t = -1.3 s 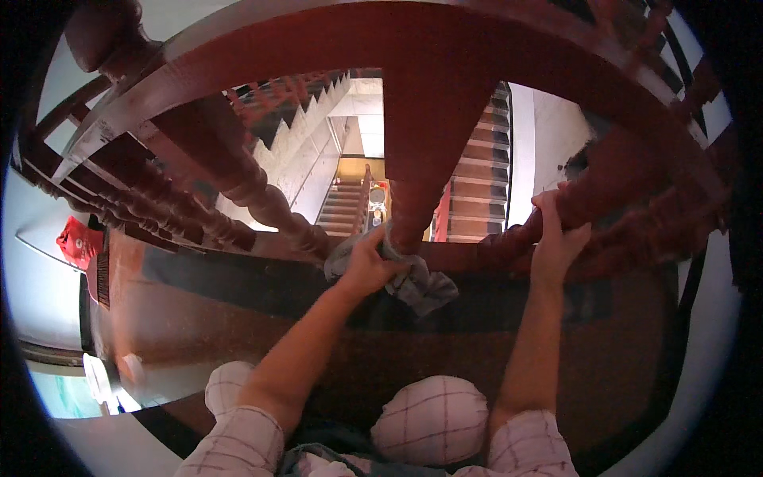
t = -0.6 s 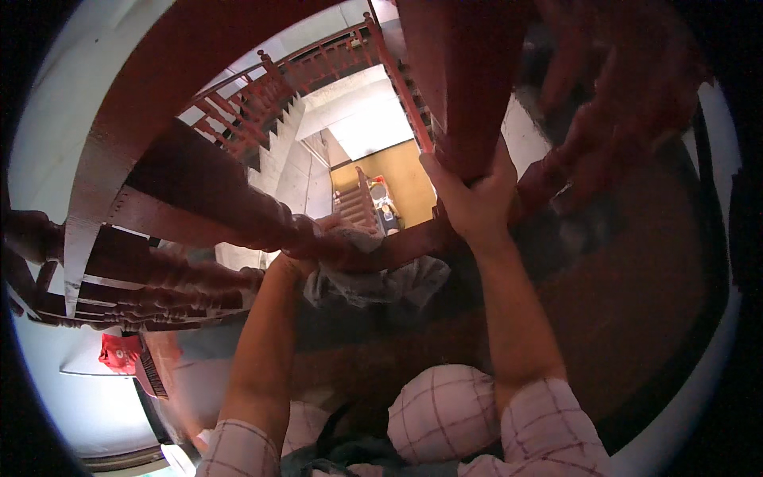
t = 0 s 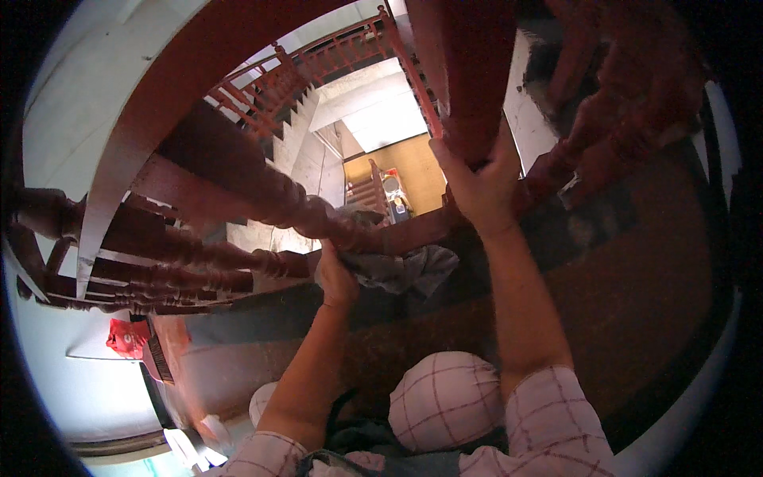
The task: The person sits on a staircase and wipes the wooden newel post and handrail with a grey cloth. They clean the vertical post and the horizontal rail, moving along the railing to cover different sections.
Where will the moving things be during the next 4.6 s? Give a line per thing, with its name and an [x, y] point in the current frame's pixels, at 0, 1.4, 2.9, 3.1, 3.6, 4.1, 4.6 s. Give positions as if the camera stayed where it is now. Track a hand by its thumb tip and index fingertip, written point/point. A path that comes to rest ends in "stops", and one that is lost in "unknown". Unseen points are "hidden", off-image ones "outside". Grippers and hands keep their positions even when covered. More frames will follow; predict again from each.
grey cloth: [391, 265] [381, 271] [384, 288] [372, 293] [355, 292] [400, 272] [380, 288]
left hand: [324, 237]/[344, 226] [366, 281]/[362, 260] [364, 294]/[363, 284] [352, 300]/[350, 289] [340, 293]/[336, 284] [384, 276]/[374, 261] [365, 309]/[367, 300]
right hand: [434, 143]/[463, 106] [472, 239]/[487, 217] [403, 260]/[405, 236] [397, 271]/[396, 251] [376, 282]/[362, 268] [399, 199]/[392, 194] [400, 267]/[400, 251]

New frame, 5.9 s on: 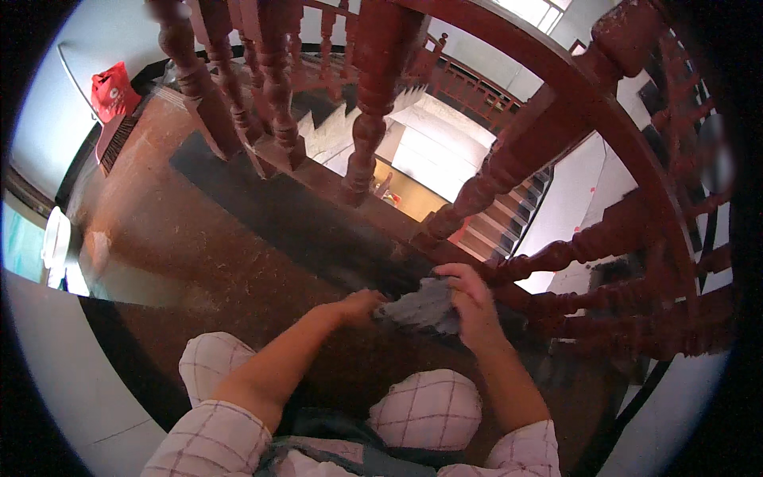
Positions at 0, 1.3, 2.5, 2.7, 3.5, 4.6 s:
grey cloth: [422, 308] [387, 221] [440, 265] [440, 247] [442, 255] [425, 239]
left hand: [372, 325]/[375, 311] [430, 252]/[422, 217] [443, 251]/[419, 197] [448, 239]/[434, 202] [454, 218]/[430, 196] [436, 232]/[417, 203]
right hand: [455, 293]/[447, 270] [430, 328]/[423, 307] [510, 329]/[506, 313] [530, 318]/[537, 295] [566, 236]/[576, 215] [575, 234]/[582, 219]

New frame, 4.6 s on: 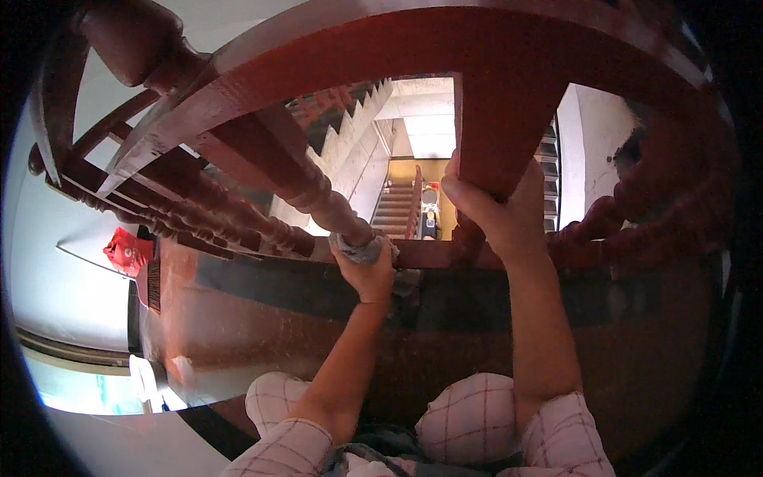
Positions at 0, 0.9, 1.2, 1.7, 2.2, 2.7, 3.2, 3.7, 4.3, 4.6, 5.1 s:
grey cloth: [372, 254] [378, 286] [362, 271] [367, 269] [378, 265] [361, 260] [381, 256] [297, 257] [345, 239] [359, 230] [348, 245]
left hand: [380, 241]/[343, 228] [376, 260]/[349, 230] [354, 270]/[327, 240] [353, 250]/[348, 233] [363, 239]/[335, 211] [370, 245]/[373, 211] [372, 225]/[354, 206] [292, 256]/[287, 220] [336, 230]/[336, 172] [357, 192]/[327, 165] [331, 217]/[320, 182]
right hand: [447, 184]/[458, 151] [444, 184]/[467, 127] [442, 193]/[468, 133] [446, 190]/[474, 137] [447, 184]/[468, 147] [456, 183]/[466, 158] [449, 182]/[473, 137] [445, 180]/[477, 133] [460, 189]/[481, 149] [459, 177]/[483, 141] [456, 171]/[482, 127]

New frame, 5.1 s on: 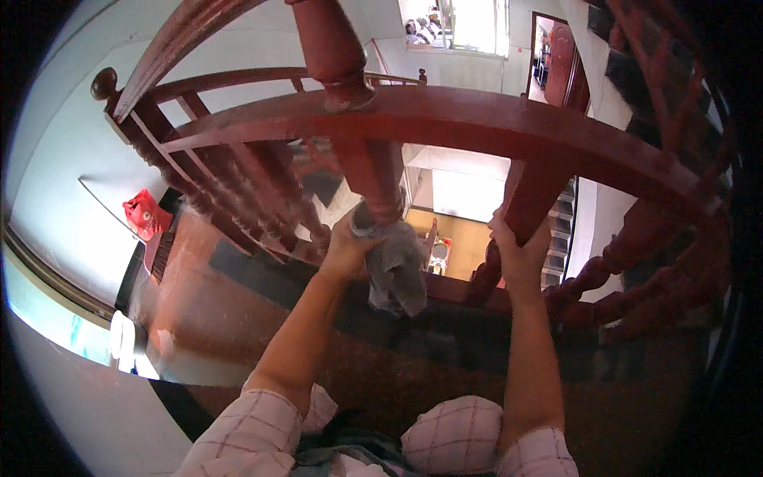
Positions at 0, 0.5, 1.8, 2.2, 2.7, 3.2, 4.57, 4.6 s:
grey cloth: [393, 262] [361, 259] [346, 277] [295, 257] [319, 241] [328, 231] [337, 242] [338, 244]
left hand: [386, 236]/[382, 207] [359, 254]/[350, 224] [337, 265]/[321, 239] [323, 200]/[290, 197] [321, 217]/[317, 190] [318, 207]/[297, 190] [332, 220]/[312, 210] [332, 222]/[313, 210]
right hand: [493, 221]/[517, 193] [497, 223]/[518, 204] [519, 213]/[522, 207] [520, 216]/[525, 206] [526, 224]/[536, 205] [521, 223]/[525, 211] [523, 227]/[537, 207] [522, 227]/[535, 208]

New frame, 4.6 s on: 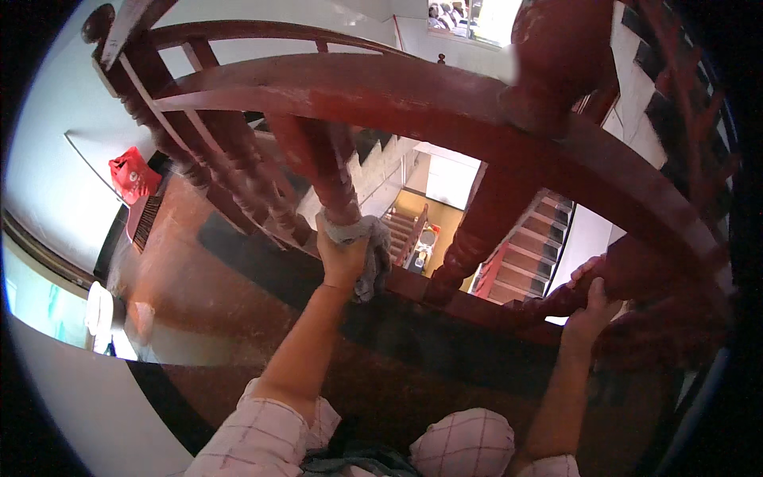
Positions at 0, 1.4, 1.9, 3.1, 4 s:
grey cloth: [372, 250] [360, 267] [367, 265] [356, 277] [352, 281]
left hand: [367, 222]/[344, 204] [360, 259]/[361, 230] [367, 257]/[357, 226] [348, 246]/[348, 234] [353, 259]/[353, 234]

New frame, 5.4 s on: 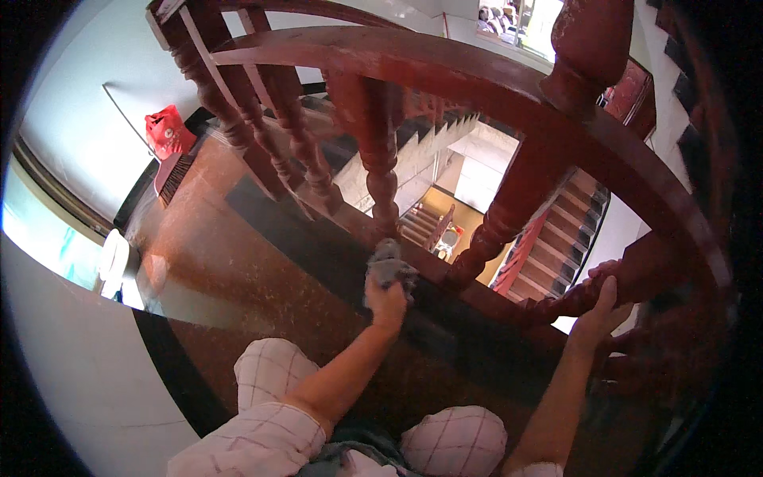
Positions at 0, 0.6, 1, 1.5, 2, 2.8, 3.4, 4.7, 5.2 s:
grey cloth: [390, 272] [432, 250] [420, 263] [356, 251] [368, 240] [367, 252] [396, 280] [410, 299] [435, 357]
left hand: [401, 268]/[396, 252] [433, 261]/[418, 238] [412, 276]/[406, 250] [340, 212]/[351, 212] [398, 204]/[405, 203] [365, 207]/[371, 208] [395, 280]/[389, 274] [430, 301]/[421, 289] [442, 391]/[461, 368]
right hand: [612, 277]/[609, 270] [610, 281]/[612, 268] [608, 280]/[613, 268] [607, 280]/[608, 272] [616, 283]/[621, 272] [605, 280]/[607, 272] [611, 266]/[613, 262] [585, 282]/[610, 265] [456, 363]/[453, 359]

